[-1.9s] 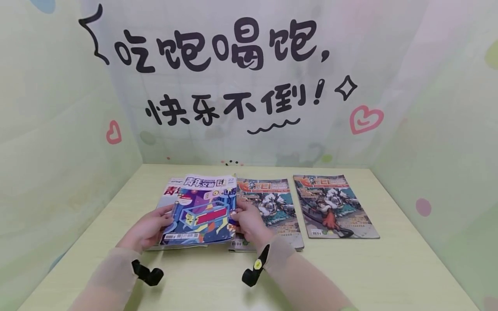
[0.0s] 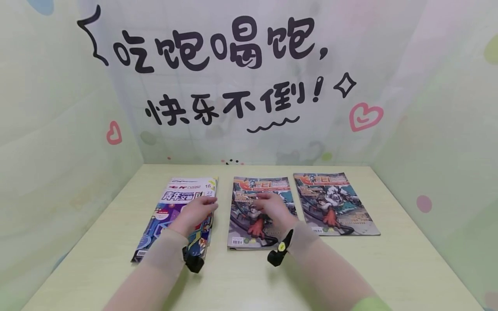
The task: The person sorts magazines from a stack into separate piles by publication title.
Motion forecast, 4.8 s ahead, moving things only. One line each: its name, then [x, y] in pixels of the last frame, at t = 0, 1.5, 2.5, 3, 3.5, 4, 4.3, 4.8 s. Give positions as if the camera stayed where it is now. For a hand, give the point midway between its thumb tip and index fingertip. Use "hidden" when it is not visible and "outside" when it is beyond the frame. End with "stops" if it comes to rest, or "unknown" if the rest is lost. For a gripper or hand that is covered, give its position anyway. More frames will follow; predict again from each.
left hand: [210, 201] [226, 206] stops
right hand: [248, 197] [282, 203] stops

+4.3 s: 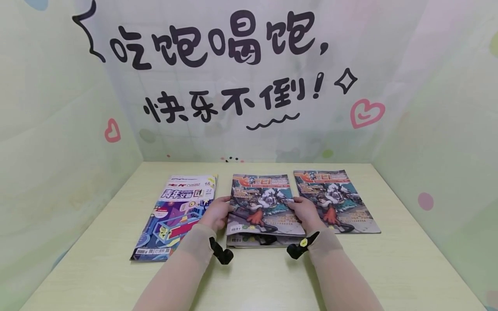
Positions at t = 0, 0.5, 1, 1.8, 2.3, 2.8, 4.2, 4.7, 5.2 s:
comic magazine with orange title: [264, 204] [263, 203] [264, 204] [263, 205] [265, 201] [303, 200] [340, 211] stops
left hand: [225, 202] [225, 201] [229, 205] [225, 207] [227, 205] [263, 205] [308, 218] [287, 206] [241, 193]
right hand: [282, 200] [285, 200] [284, 200] [286, 204] [290, 202] [325, 203] [364, 213] [341, 197] [292, 195]

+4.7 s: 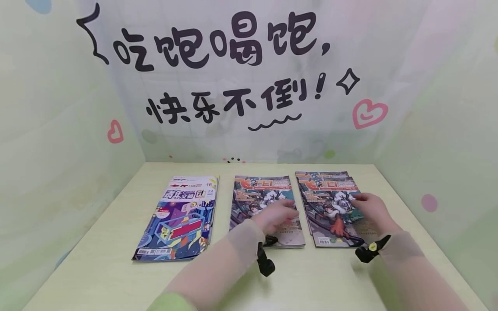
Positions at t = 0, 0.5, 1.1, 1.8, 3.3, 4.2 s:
left hand: [288, 206] [243, 194] [226, 202] [227, 204] stops
right hand: [343, 198] [294, 196] [284, 203] [284, 204] [286, 201] [288, 205]

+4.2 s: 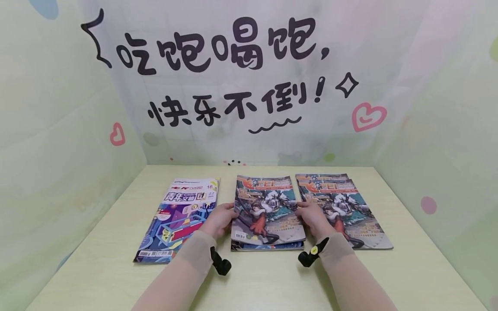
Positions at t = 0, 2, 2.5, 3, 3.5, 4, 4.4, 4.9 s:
comic magazine with orange title: [266, 209] [341, 213] [350, 224] stops
left hand: [229, 208] [296, 216] [306, 226] [302, 220] [273, 206] [241, 201] [232, 207] [233, 211]

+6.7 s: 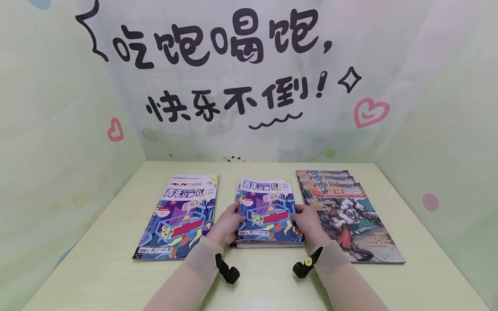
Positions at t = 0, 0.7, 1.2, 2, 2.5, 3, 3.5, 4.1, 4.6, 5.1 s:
purple illustrated magazine: [268, 210] [267, 209] [266, 210] [266, 208] [252, 209] [215, 215] [178, 226] [173, 231] stops
left hand: [233, 208] [231, 208] [231, 207] [230, 208] [215, 210] [179, 218] [140, 230] [137, 231] [193, 212] [232, 205]
right hand: [284, 209] [284, 205] [282, 206] [285, 207] [272, 208] [239, 211] [204, 220] [198, 228] [225, 217] [263, 204]

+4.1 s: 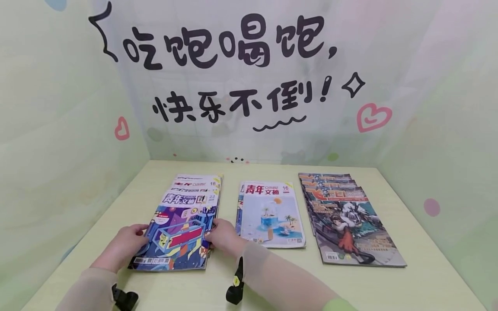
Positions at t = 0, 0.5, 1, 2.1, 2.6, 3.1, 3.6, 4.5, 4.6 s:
left hand: [142, 229] [197, 211] [235, 205] [234, 204] [237, 205] [237, 206] stops
right hand: [201, 228] [229, 217] [266, 205] [283, 209] stops

